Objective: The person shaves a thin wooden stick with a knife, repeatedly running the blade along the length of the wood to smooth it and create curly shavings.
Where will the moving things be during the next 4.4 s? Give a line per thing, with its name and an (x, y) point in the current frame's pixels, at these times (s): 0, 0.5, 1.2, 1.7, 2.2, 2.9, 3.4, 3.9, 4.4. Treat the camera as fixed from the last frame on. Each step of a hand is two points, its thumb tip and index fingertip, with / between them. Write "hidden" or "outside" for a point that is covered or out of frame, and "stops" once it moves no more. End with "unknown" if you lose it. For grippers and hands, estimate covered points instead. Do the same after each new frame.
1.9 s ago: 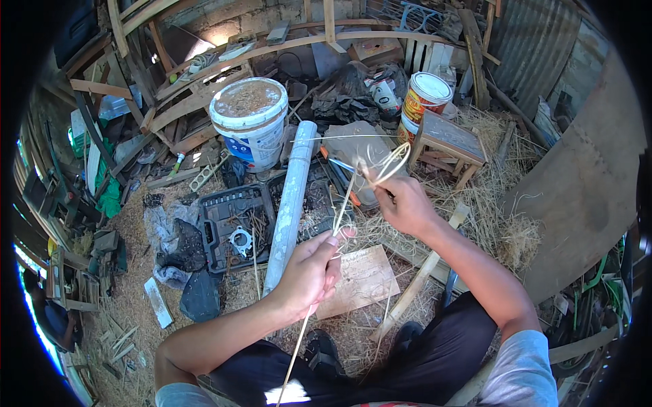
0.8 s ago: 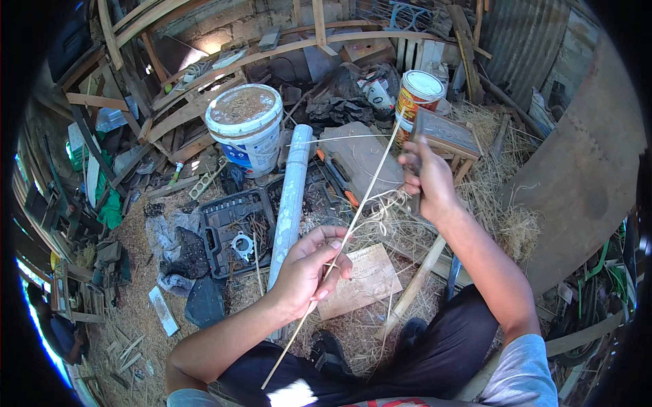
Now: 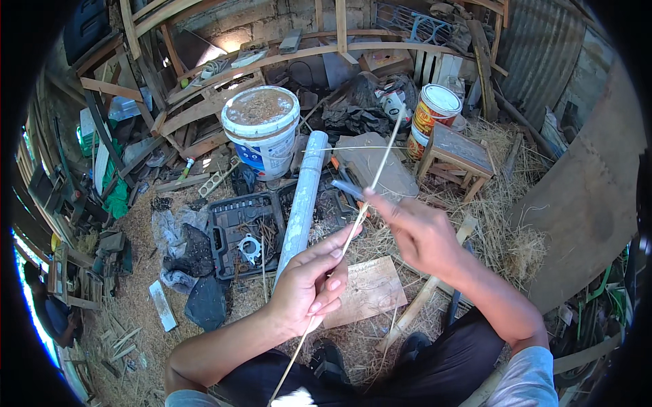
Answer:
thin wooden stick: (343, 252) (333, 249) (342, 254) (342, 255) (327, 252) (337, 254) (355, 252) (326, 251) (342, 258)
knife: (371, 198) (337, 247) (376, 180) (395, 166) (412, 171) (366, 198) (448, 153) (343, 239) (394, 197)
left hand: (336, 251)/(352, 225) (326, 246)/(341, 217) (338, 253)/(354, 228) (340, 260)/(354, 231) (326, 250)/(343, 220) (333, 255)/(351, 225) (342, 273)/(364, 245) (324, 243)/(337, 214) (337, 262)/(351, 227)
right hand: (389, 229)/(363, 196) (374, 255)/(338, 234) (397, 204)/(380, 173) (412, 182)/(400, 150) (404, 195)/(405, 161) (395, 221)/(367, 188) (449, 164)/(450, 138) (373, 259)/(339, 224) (410, 215)/(393, 176)

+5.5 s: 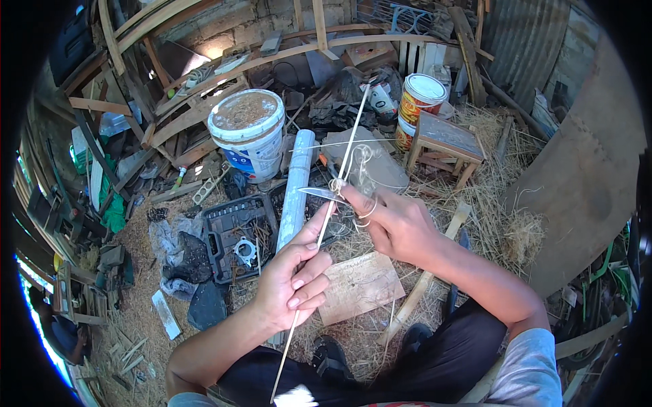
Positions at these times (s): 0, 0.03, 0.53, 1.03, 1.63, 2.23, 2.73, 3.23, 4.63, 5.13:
thin wooden stick: (320, 241) (320, 241) (328, 236) (316, 243) (327, 247) (319, 247) (311, 245) (325, 254) (329, 263) (316, 248)
knife: (344, 199) (344, 199) (426, 139) (342, 208) (381, 157) (429, 144) (323, 232) (384, 163) (402, 149) (424, 145)
left hand: (314, 246)/(329, 206) (314, 246)/(329, 205) (312, 261)/(330, 221) (309, 247)/(322, 212) (321, 256)/(335, 221) (314, 257)/(329, 225) (306, 242)/(317, 209) (317, 261)/(334, 222) (323, 271)/(340, 235) (313, 255)/(329, 224)
right hand: (368, 217)/(343, 183) (368, 216)/(343, 183) (423, 152)/(422, 133) (359, 235)/(331, 203) (393, 179)/(380, 150) (423, 161)/(419, 135) (352, 251)/(314, 222) (388, 182)/(371, 146) (408, 164)/(398, 136) (424, 156)/(422, 134)

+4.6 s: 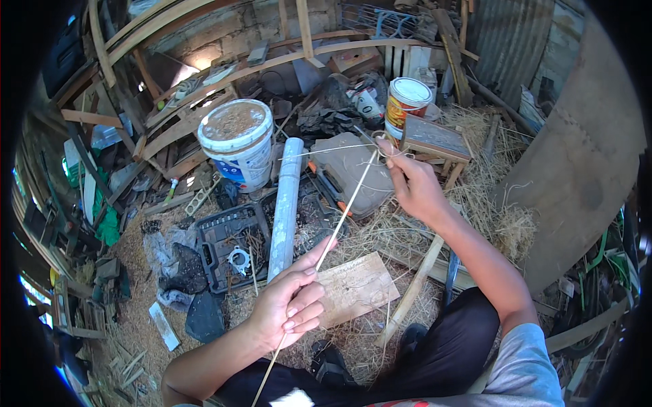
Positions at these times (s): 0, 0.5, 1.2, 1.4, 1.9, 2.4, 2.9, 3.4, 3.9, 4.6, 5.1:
thin wooden stick: (318, 267) (305, 253) (306, 252) (317, 258) (305, 251) (300, 252) (308, 250) (311, 252) (306, 252) (330, 261) (331, 271)
knife: (384, 153) (406, 148) (332, 190) (370, 156) (394, 155) (312, 252) (313, 253) (316, 253) (327, 246) (399, 151) (408, 153)
left hand: (312, 275)/(327, 240) (301, 260)/(316, 229) (298, 258)/(312, 226) (311, 264)/(328, 235) (303, 252)/(317, 224) (296, 250)/(310, 218) (298, 251)/(316, 223) (306, 259)/(318, 227) (300, 258)/(310, 225) (326, 265)/(334, 235) (322, 273)/(344, 239)
right hand: (391, 167)/(380, 141) (407, 158)/(403, 137) (352, 217)/(323, 184) (383, 175)/(366, 143) (394, 169)/(392, 140) (344, 249)/(310, 223) (345, 255)/(307, 234) (358, 250)/(317, 229) (351, 249)/(311, 227) (382, 148)/(378, 156) (393, 148)/(381, 149)

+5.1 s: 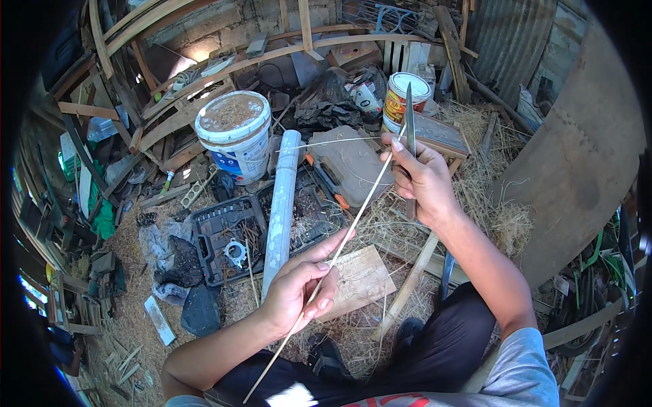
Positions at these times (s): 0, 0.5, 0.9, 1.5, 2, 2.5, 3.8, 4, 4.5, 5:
thin wooden stick: (332, 263) (319, 244) (310, 237) (317, 242) (333, 241) (303, 239) (320, 262) (324, 260) (316, 275) (294, 273)
knife: (411, 146) (338, 226) (307, 247) (351, 170) (412, 133) (304, 239) (389, 156) (400, 153) (381, 174) (303, 240)
left hand: (323, 264)/(345, 230) (307, 248)/(326, 213) (295, 251)/(318, 215) (301, 263)/(324, 218) (308, 270)/(335, 234) (300, 242)/(316, 214) (317, 267)/(333, 240) (320, 266)/(332, 239) (322, 256)/(335, 233) (299, 240)/(311, 212)
right hand: (395, 140)/(384, 141) (353, 240)/(328, 203) (344, 256)/(305, 231) (375, 193)/(354, 153) (414, 145)/(410, 126) (341, 247)/(308, 218) (383, 158)/(382, 149) (384, 155)/(381, 153) (367, 177)/(356, 179) (337, 257)/(303, 224)

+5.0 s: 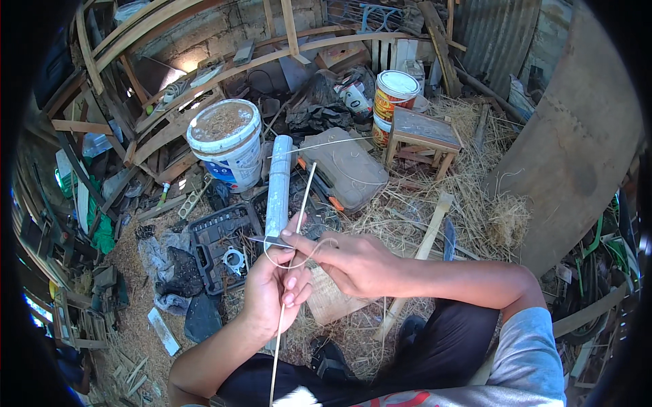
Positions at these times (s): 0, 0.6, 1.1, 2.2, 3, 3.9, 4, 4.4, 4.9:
thin wooden stick: (286, 278) (279, 275) (296, 284) (310, 288) (283, 288) (282, 288) (285, 289) (287, 292) (291, 291)
knife: (293, 245) (301, 218) (356, 173) (359, 174) (296, 260) (312, 227) (295, 260) (344, 178) (322, 198)
left hand: (289, 245)/(300, 217) (279, 249)/(293, 213) (296, 264)/(313, 225) (314, 256)/(332, 235) (281, 254)/(298, 214) (282, 252)/(295, 213) (281, 254)/(294, 213) (286, 260)/(305, 219) (291, 261)/(308, 221)
right hand: (328, 260)/(291, 229) (331, 244)/(295, 212) (356, 183)/(346, 150) (345, 188)/(331, 191) (334, 261)/(287, 247) (344, 234)/(312, 200) (336, 261)/(293, 240) (354, 202)/(330, 164) (347, 216)/(315, 184)

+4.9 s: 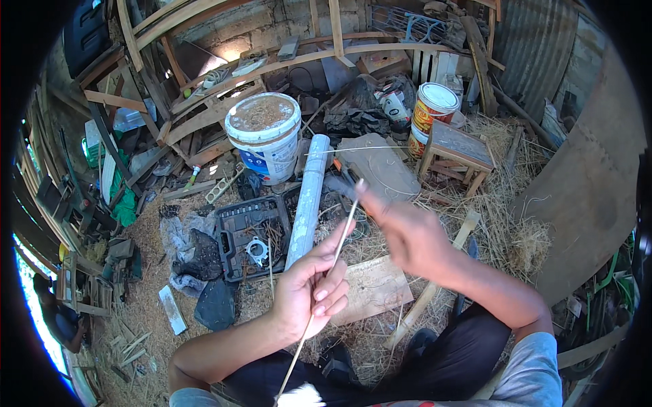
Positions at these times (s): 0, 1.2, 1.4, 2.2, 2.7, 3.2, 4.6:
knife: (365, 200) (357, 215) (352, 237) (346, 252) (367, 200) (342, 251) (386, 185)
left hand: (328, 258)/(348, 221) (323, 254)/(345, 217) (321, 253)/(342, 216) (319, 252)/(338, 215) (325, 251)/(344, 217) (316, 246)/(334, 209) (317, 262)/(335, 217)
right hand: (386, 221)/(361, 186) (375, 234)/(353, 195) (368, 244)/(361, 202) (360, 257)/(349, 229) (377, 206)/(372, 190) (358, 255)/(348, 226) (393, 195)/(383, 192)

